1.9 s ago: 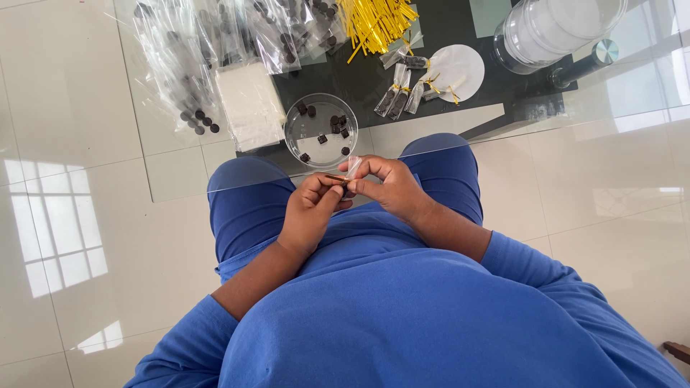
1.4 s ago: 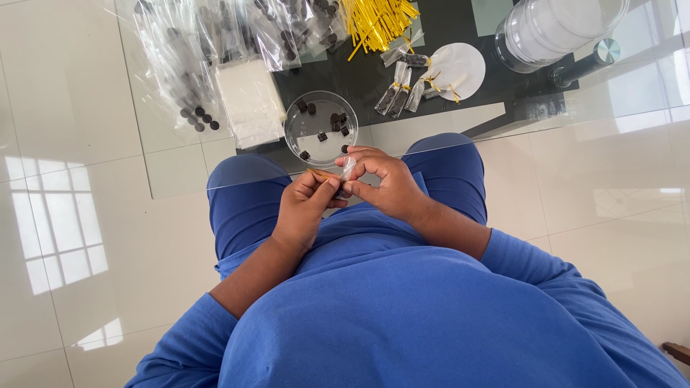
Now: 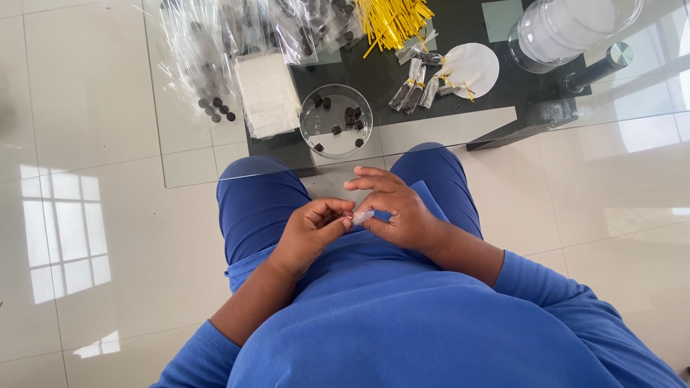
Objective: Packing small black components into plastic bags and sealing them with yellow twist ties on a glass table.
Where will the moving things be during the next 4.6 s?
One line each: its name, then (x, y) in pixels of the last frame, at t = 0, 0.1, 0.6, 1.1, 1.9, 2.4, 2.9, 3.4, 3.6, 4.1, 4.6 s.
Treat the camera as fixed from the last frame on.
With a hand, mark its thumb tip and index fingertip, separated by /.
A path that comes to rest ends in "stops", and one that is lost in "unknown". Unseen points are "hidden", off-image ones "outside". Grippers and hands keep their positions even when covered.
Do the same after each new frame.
small clear bag of black components: (359, 218) (363, 218) (354, 217) (355, 234) (357, 217) (362, 205) (378, 199) (368, 210) (383, 156) (444, 98) (438, 105)
yellow twist tie: (349, 218) (352, 221) (357, 217) (358, 217) (359, 217) (359, 206) (369, 213) (367, 214) (380, 166) hidden hidden
left hand: (353, 223)/(353, 204) (354, 227)/(356, 213) (354, 219)/(355, 202) (352, 231)/(352, 229) (351, 220)/(356, 225) (364, 213)/(359, 210) (363, 212)/(364, 212) (362, 215)/(363, 211) (343, 206)/(340, 175) (315, 224)/(317, 207) (279, 185)/(283, 176)
right hand: (352, 219)/(356, 215) (355, 218)/(358, 218) (361, 223)/(361, 223) (357, 224)/(361, 227) (359, 214)/(362, 218) (363, 202)/(364, 204) (367, 210)/(367, 210) (374, 212)/(363, 199) (389, 165)/(387, 151) (446, 112)/(449, 91) (451, 138)/(448, 125)

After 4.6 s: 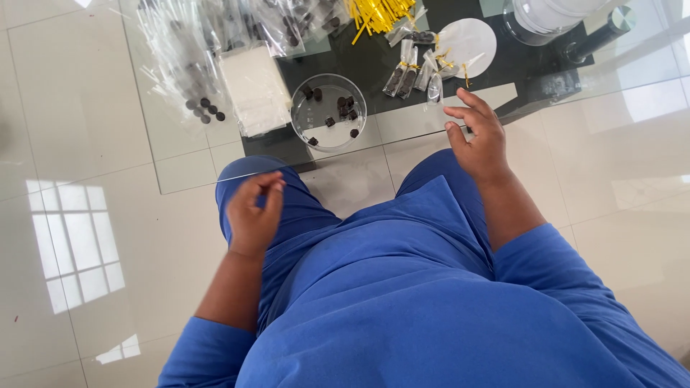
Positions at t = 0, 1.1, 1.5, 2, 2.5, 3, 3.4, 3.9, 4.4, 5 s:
small clear bag of black components: (208, 106) (172, 127) (317, 166) (337, 165) (326, 165) (340, 174) (344, 178) (339, 175) (341, 176) (319, 190)
left hand: (277, 185)/(281, 176) (188, 130)/(148, 116) (326, 164)/(316, 159) (341, 170)/(339, 165) (329, 170)/(330, 168) (342, 176)/(344, 172) (346, 179)/(344, 184) (343, 180)/(339, 181) (344, 177)/(345, 174) (317, 190)/(324, 191)
right hand: (451, 123)/(446, 110) (427, 146)/(419, 136) (339, 181)/(331, 149) (359, 182)/(350, 172) (347, 206)/(338, 171) (357, 184)/(363, 180) (359, 186)/(363, 184) (350, 194)/(357, 178) (356, 187)/(364, 179) (384, 87)/(379, 76)

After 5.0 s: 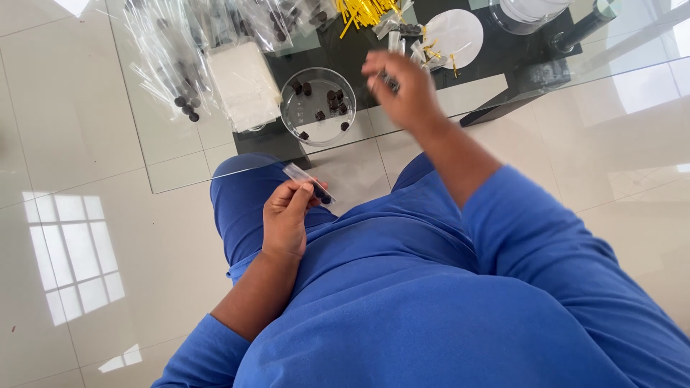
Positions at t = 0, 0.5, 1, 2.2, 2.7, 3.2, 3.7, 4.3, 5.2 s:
small clear bag of black components: (310, 184) (315, 192) (311, 180) (327, 189) (330, 188) (331, 197) (335, 196) (330, 199) (339, 229)
yellow twist tie: hidden hidden (346, 22) (317, 180) (326, 187) (317, 190) (322, 189) (314, 192) (333, 214)
left hand: (309, 185)/(316, 185) (316, 192)/(321, 195) (312, 178)/(319, 183) (330, 184)/(330, 183) (332, 190)/(337, 188) (333, 196)/(330, 189) (341, 197)/(334, 191) (325, 190)/(327, 196) (336, 217)/(332, 218)
right hand: (373, 80)/(367, 69) (366, 18)/(355, 2) (367, 12)/(365, 13) (333, 183)/(339, 183) (335, 188)/(341, 185) (333, 194)/(342, 191) (338, 191)/(341, 189) (333, 194)/(343, 192) (338, 226)/(333, 213)

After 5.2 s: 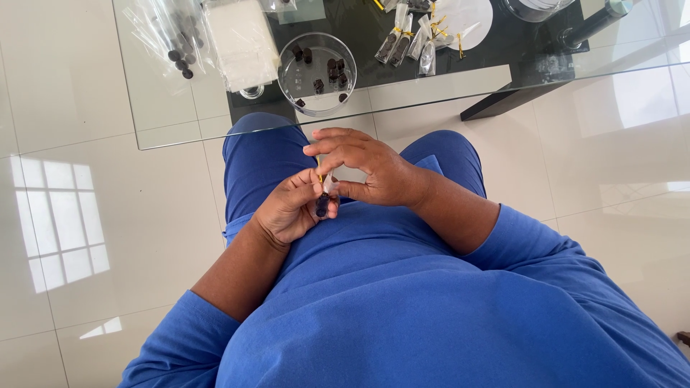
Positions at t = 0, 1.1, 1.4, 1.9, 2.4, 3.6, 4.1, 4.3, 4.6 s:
small clear bag of black components: (326, 195) (342, 197) (322, 147) (319, 167) (339, 153) (433, 6) hidden hidden hidden
yellow twist tie: (321, 180) (337, 184) (337, 157) (334, 168) (349, 173) hidden hidden hidden hidden
left hand: (324, 185)/(320, 187) (332, 198)/(335, 198) (304, 163)/(305, 156) (312, 159)/(342, 162) (334, 181)/(346, 172) (313, 186)/(311, 160) (310, 186)/(310, 168) stops
right hand: (324, 190)/(321, 176) (338, 187)/(345, 193) (335, 155)/(338, 158) (329, 167)/(332, 167) (332, 154)/(339, 162) (445, 9)/(447, 17) outside outside outside

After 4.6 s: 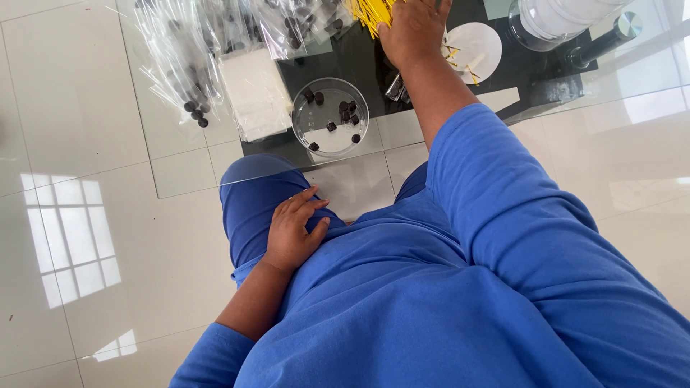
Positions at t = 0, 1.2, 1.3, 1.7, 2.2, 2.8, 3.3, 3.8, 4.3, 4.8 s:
small clear bag of black components: (194, 111) (194, 111) (194, 111) (194, 111) (194, 111) (242, 171) (339, 216) (343, 208) (343, 202) (338, 205)
bunch of yellow twist ties: (377, 15) (374, 91) (374, 96) stops
left hand: (327, 220)/(326, 202) (326, 223)/(326, 206) (326, 223)/(326, 206) (289, 205)/(295, 201) (189, 131)/(179, 125) (216, 171)/(211, 176) (320, 200)/(323, 181) (329, 208)/(334, 187) (336, 213)/(337, 184) (336, 214)/(327, 179)
right hand: (380, 24)/(398, 3) (391, 115)/(407, 122) (395, 113)/(407, 121) (399, 117)/(404, 110) (406, 125)/(405, 118) (376, 145)/(366, 132) (355, 213)/(347, 217) (351, 216)/(343, 212) (346, 199)/(353, 197) (347, 196)/(355, 197)

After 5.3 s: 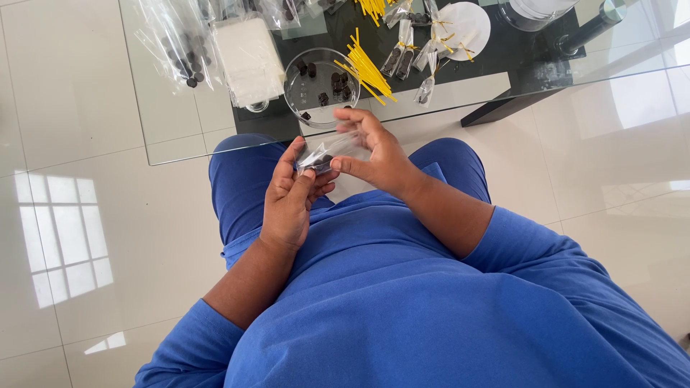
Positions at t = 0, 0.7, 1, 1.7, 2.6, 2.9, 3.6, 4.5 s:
small clear bag of black components: (323, 157) (327, 166) (333, 172) (334, 182) (336, 174) (333, 175) (337, 179) (340, 165)
left hand: (310, 172)/(301, 140) (322, 175)/(323, 173) (321, 176)/(323, 171) (329, 188)/(330, 171) (322, 179)/(322, 173) (328, 187)/(323, 172) (323, 185)/(321, 178) (326, 177)/(327, 173)
right hand: (329, 166)/(339, 112) (330, 168)/(319, 150) (330, 174)/(318, 160) (344, 179)/(336, 171) (334, 175)/(331, 167) (334, 172)/(334, 167) (338, 177)/(332, 173) (337, 174)/(331, 166)

